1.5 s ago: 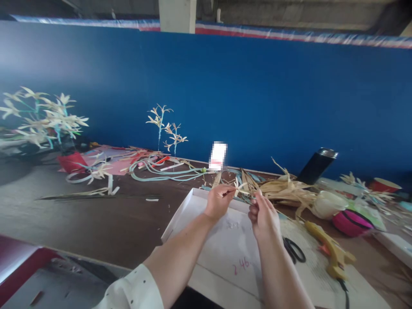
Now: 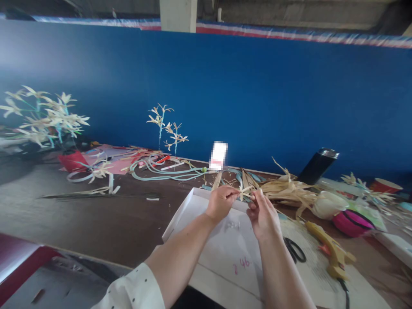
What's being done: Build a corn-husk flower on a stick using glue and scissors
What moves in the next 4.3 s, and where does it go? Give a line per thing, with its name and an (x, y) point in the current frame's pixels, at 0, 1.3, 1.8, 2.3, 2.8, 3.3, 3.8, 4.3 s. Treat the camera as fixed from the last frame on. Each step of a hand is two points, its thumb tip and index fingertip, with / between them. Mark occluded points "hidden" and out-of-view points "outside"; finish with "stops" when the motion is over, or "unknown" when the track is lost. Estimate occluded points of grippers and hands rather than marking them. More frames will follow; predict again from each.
small corn-husk flower on a stick: (243, 191) (251, 203) (251, 207) (251, 206) (242, 189) (242, 189) (247, 187) (248, 188)
left hand: (238, 194)/(241, 193) (245, 203)/(249, 205) (249, 206)/(253, 209) (250, 205)/(252, 208) (245, 193)/(243, 193) (243, 193)/(244, 198) (243, 196)/(244, 188) (229, 183)/(230, 181)
right hand: (257, 191)/(254, 194) (262, 190)/(254, 192) (253, 195)/(256, 200) (253, 195)/(254, 197) (243, 198)/(243, 190) (244, 195)/(244, 190) (248, 193)/(249, 190) (248, 193)/(249, 193)

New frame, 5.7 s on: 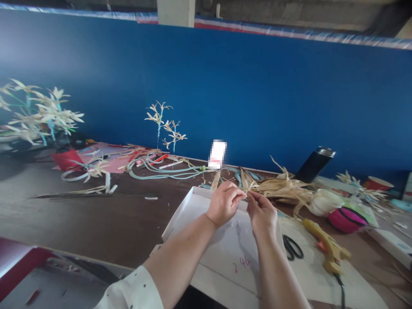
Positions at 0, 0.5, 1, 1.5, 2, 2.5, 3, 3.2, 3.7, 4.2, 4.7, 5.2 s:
left hand: (243, 195)/(245, 195) (244, 197)/(248, 189) (244, 187)/(243, 196) (246, 191)/(242, 197) (248, 192)/(242, 199) (249, 193)/(243, 201) (246, 190)/(254, 206) (251, 197)/(252, 207) (251, 200)/(249, 207) (251, 199)/(248, 208) (238, 183)/(238, 193) (242, 187)/(243, 196)

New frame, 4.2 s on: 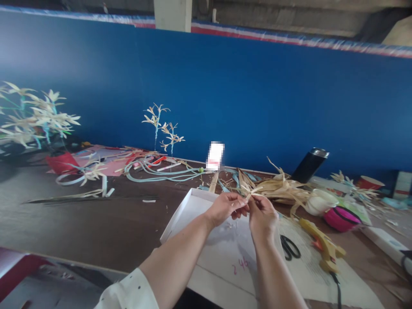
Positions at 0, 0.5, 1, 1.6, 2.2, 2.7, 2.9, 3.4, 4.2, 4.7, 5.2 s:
left hand: (249, 201)/(246, 209) (236, 184)/(236, 195) (240, 188)/(241, 197) (239, 188)/(236, 199) (243, 192)/(240, 202) (240, 193)/(241, 191) (245, 197)/(246, 196) (243, 197)/(238, 195) (241, 194)/(240, 192) (242, 194)/(240, 191) (244, 196)/(243, 191)
right hand: (249, 196)/(249, 198) (247, 197)/(247, 195) (247, 195)/(249, 195) (246, 195)/(246, 196) (246, 193)/(247, 196) (246, 195)/(247, 194) (247, 195)/(247, 195) (246, 194)/(243, 194) stops

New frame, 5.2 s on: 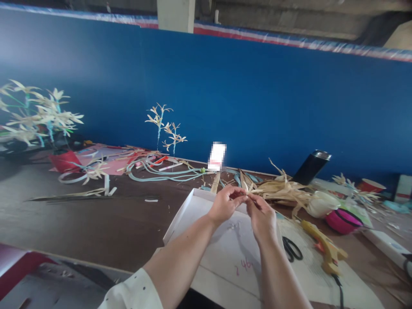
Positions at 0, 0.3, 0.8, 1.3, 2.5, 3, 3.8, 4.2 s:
left hand: (247, 197)/(246, 192) (245, 197)/(245, 194) (246, 200)/(244, 199) (245, 197)/(243, 197) (242, 195)/(242, 195) (241, 197)/(243, 197) (244, 200)/(241, 204) (241, 198)/(241, 199)
right hand: (246, 197)/(245, 195) (249, 195)/(248, 192) (248, 195)/(247, 192) (249, 196)/(251, 199) (252, 194)/(249, 203) (243, 198)/(242, 200) (245, 198)/(244, 202) (243, 196)/(244, 193)

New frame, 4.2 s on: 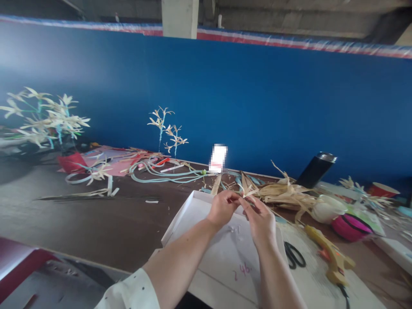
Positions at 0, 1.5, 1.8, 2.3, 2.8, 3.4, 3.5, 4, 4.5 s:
small corn-husk flower on a stick: (247, 194) (243, 198) (242, 197) (241, 190) (234, 191) stops
black-handled scissors: (292, 252) (292, 252) (292, 252) (292, 252) (292, 252) (289, 249) (287, 246) (293, 233) (265, 235)
left hand: (241, 201)/(241, 201) (239, 197)/(241, 195) (240, 197)/(242, 196) (240, 195)/(238, 194) (234, 196)/(234, 195) (232, 196)/(233, 196) (232, 196)/(233, 196) (232, 194)/(235, 192) (231, 193)/(235, 191)
right hand: (242, 199)/(244, 196) (245, 201)/(246, 197) (245, 199)/(245, 196) (250, 197)/(255, 193) (304, 196)/(316, 189) (294, 257)/(288, 248) (294, 256)/(289, 247) (304, 246)/(290, 227) (267, 235)/(257, 227)

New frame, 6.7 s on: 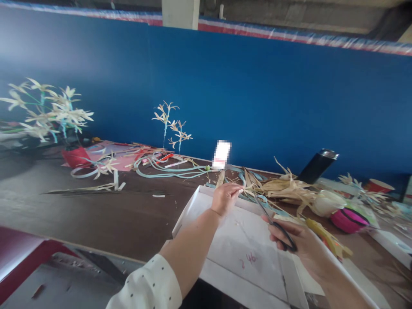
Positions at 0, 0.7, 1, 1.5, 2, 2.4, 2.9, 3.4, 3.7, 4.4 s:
small corn-husk flower on a stick: (243, 186) (243, 186) (242, 186) (243, 186) (245, 188) (246, 187) (248, 189) stops
black-handled scissors: (273, 224) (273, 224) (273, 224) (275, 225) (269, 221) (261, 214) (260, 214) (262, 215) (263, 216) (286, 238)
right hand: (270, 225)/(263, 223) (269, 226)/(263, 222) (270, 227)/(264, 222) (273, 226)/(265, 221) (266, 220)/(260, 215) (257, 213)/(253, 208) (256, 212)/(253, 207) (256, 214)/(254, 208) (256, 214)/(255, 209) (280, 238)/(294, 249)

